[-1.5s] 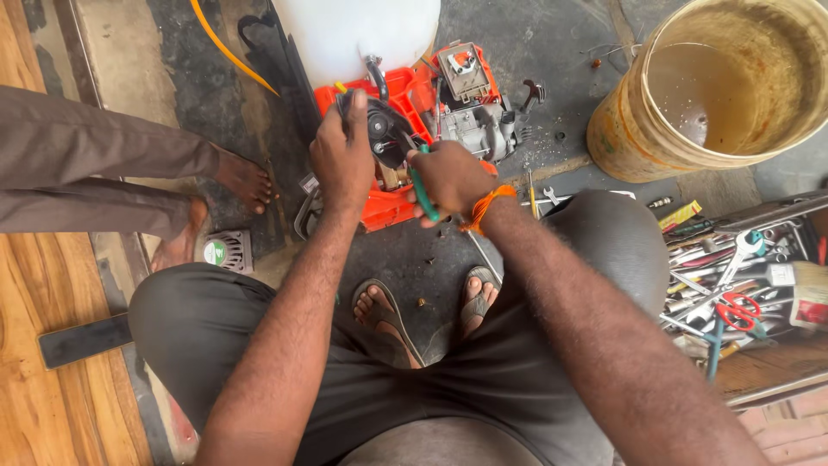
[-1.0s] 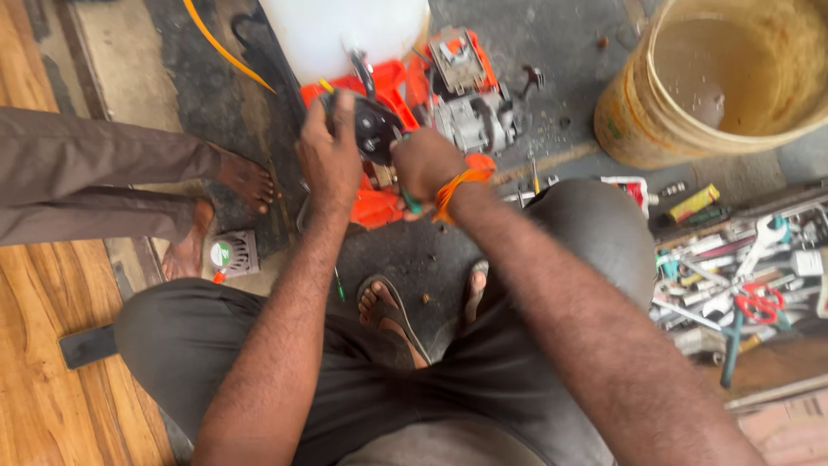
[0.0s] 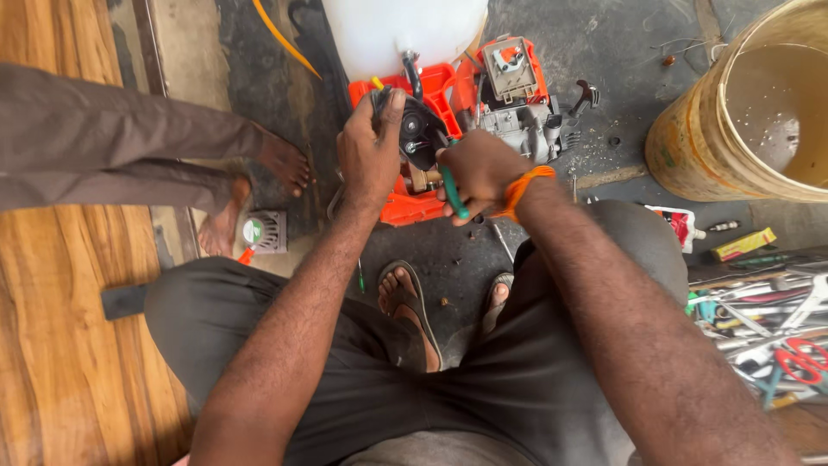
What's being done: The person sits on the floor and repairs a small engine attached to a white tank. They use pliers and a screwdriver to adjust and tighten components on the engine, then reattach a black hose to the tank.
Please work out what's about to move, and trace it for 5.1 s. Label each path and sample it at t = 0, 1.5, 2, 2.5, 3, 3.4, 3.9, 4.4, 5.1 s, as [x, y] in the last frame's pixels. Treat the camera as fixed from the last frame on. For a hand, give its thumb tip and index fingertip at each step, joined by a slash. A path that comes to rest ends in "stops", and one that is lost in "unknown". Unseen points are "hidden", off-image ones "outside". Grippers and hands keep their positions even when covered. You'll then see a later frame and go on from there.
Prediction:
green-handled pliers: [449, 175] [694, 173] [681, 174] [669, 174] [657, 175] [449, 190] [448, 184] [448, 195] [441, 196]
black throttle housing: [417, 129] [423, 130] [417, 122] [407, 130] [413, 134] [417, 138] [417, 145] stops
left hand: [399, 98]/[392, 111] [405, 90]/[405, 102] [412, 70]/[409, 111] [395, 82]/[401, 110] [392, 102]/[402, 106] [400, 109]/[403, 120] [398, 115]/[407, 122] [402, 114]/[402, 124] [410, 118]/[400, 125]
right hand: [427, 189]/[438, 190] [744, 149]/[692, 162] [593, 341]/[583, 347] [562, 334]/[557, 342] [667, 174]/[662, 210] [460, 180]/[440, 212] [457, 171]/[440, 206] [450, 172]/[442, 204] [453, 165]/[434, 201]

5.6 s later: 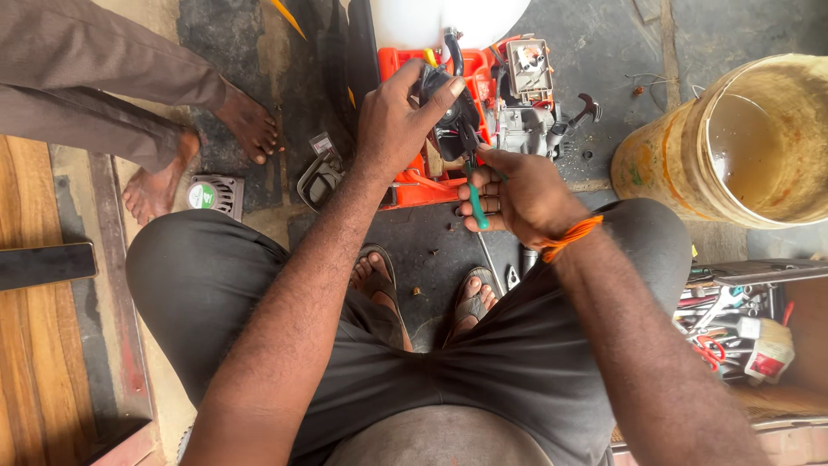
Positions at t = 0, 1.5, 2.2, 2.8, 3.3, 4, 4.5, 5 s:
green-handled pliers: [474, 168] [542, 332] hidden hidden hidden hidden hidden hidden
black throttle housing: [449, 119] [440, 115] [500, 116] [510, 130] [507, 136] [502, 137] stops
yellow throttle lever: [431, 57] [412, 62] [473, 121] [514, 136] [516, 141] [512, 141] [507, 143] [505, 139]
long T-handle socket wrench: [490, 263] [490, 263] hidden hidden hidden [715, 183] [707, 153] [734, 96]
left hand: [458, 87]/[432, 91] [441, 108]/[432, 91] [490, 124]/[484, 90] [519, 133]/[513, 135] [511, 137]/[521, 144] [507, 137]/[513, 138] stops
right hand: [484, 147]/[476, 181] [516, 342]/[538, 341] [580, 290]/[561, 289] unknown

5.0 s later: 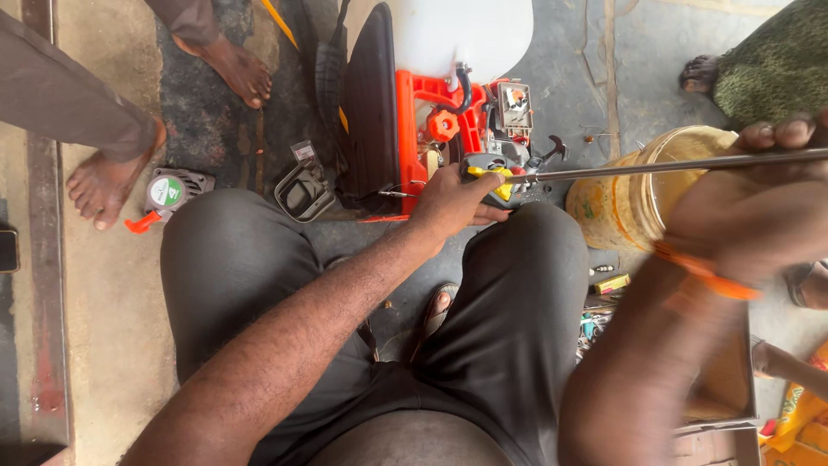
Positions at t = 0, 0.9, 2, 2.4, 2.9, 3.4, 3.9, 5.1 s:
black throttle housing: [489, 176] [486, 178] [483, 173] [482, 171] [481, 169] [501, 188] [515, 187] [499, 168]
yellow throttle lever: [497, 180] [497, 182] [497, 184] [495, 181] [496, 183] [524, 186] [540, 194] [528, 162]
long T-handle socket wrench: [686, 166] [643, 170] [396, 298] stops
left hand: [498, 176]/[499, 177] [496, 179]/[491, 181] [496, 181]/[498, 176] [494, 174]/[496, 173] [493, 174]/[494, 171] [499, 162]/[508, 174] [505, 179]/[507, 180] [485, 135]/[497, 154]
right hand: outside/[806, 112] outside/[790, 154] [511, 194]/[520, 179] [508, 190]/[519, 177] [506, 196]/[516, 168] [514, 203]/[529, 176] [527, 209]/[540, 181] [520, 176]/[525, 150]

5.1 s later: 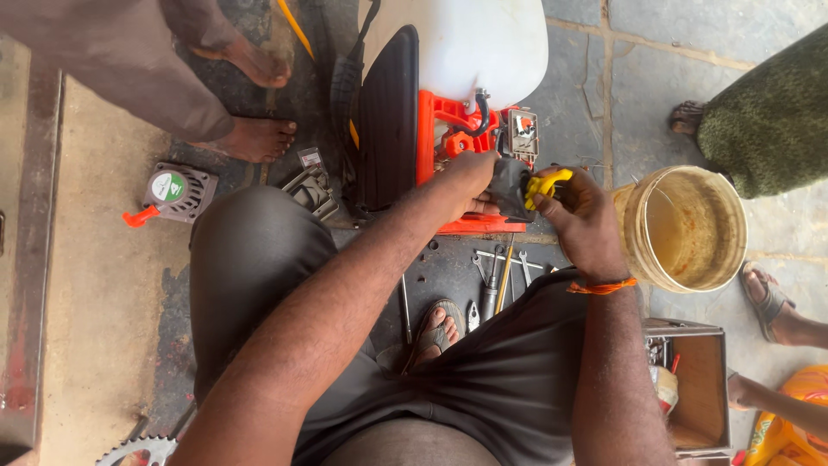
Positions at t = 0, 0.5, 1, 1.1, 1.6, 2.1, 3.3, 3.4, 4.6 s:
black throttle housing: [510, 188] [502, 197] [502, 188] [511, 200] [509, 185] [507, 186] [507, 184] [507, 182] [496, 166]
yellow throttle lever: [543, 185] [539, 210] [542, 183] [542, 173] [484, 158] [481, 166] [476, 155] [475, 154] [469, 146]
left hand: [499, 155]/[508, 175] [501, 142]/[479, 180] [504, 129]/[494, 136] [533, 156]/[503, 166] [520, 178]/[494, 179] [502, 158]/[483, 163] [500, 161]/[486, 162] [498, 159]/[483, 161] [494, 159]/[474, 149]
right hand: [535, 198]/[540, 174] [531, 222]/[535, 193] [531, 198]/[537, 170] [528, 188]/[537, 161] [495, 185]/[509, 140] [491, 199]/[500, 183] [492, 197]/[500, 184] [489, 197]/[501, 178] [503, 182]/[514, 157]

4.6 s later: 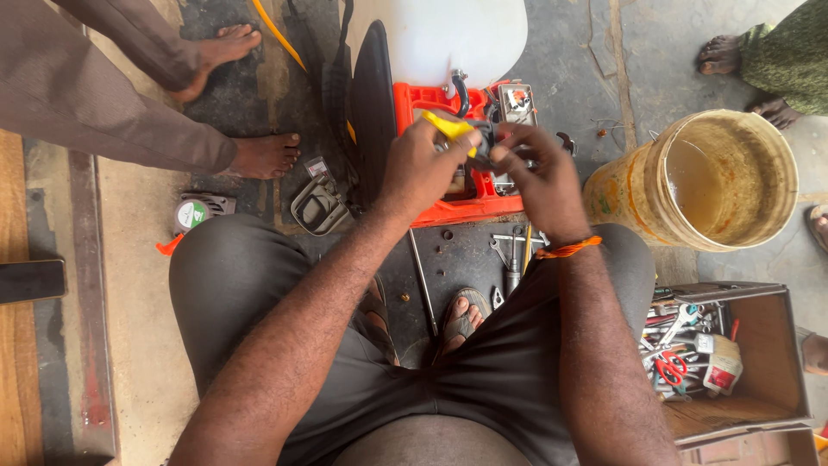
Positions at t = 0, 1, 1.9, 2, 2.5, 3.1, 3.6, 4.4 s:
black throttle housing: [484, 145] [493, 153] [480, 130] [480, 130] [480, 130] [480, 130] [483, 121] [491, 134]
yellow throttle lever: [452, 129] [469, 141] [456, 132] [451, 129] [443, 137] [467, 133] [474, 125] [525, 103]
left hand: [477, 138]/[459, 132] [489, 149]/[469, 143] [476, 131]/[462, 132] [474, 129]/[460, 131] [465, 136]/[451, 141] [486, 132]/[468, 133] [482, 112]/[469, 131] [491, 127]/[457, 122]
right hand: [491, 161]/[502, 132] [467, 182]/[492, 121] [515, 160]/[531, 129] [519, 158]/[533, 130] [538, 160]/[550, 139] [493, 167]/[507, 122] [471, 153]/[494, 110] [519, 135]/[535, 107]

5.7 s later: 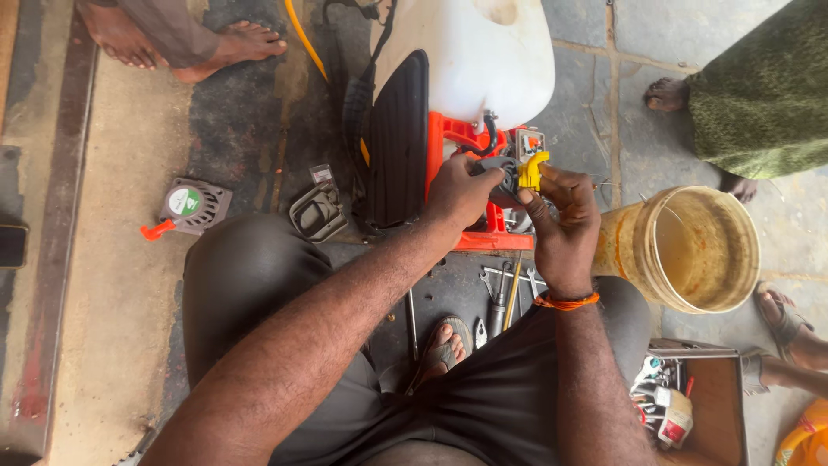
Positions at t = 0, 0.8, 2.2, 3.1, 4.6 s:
black throttle housing: [498, 179] [499, 175] [500, 197] [509, 215] [508, 220]
yellow throttle lever: [532, 172] [530, 183] [522, 206] [522, 239] [516, 244]
left hand: [501, 174]/[486, 177] [511, 179]/[491, 170] [506, 210]/[485, 186] [505, 239]/[498, 208] [504, 236]/[505, 205]
right hand: [521, 197]/[541, 175] [519, 203]/[542, 187] [512, 229]/[526, 205] [522, 253]/[528, 228] [521, 262]/[522, 227]

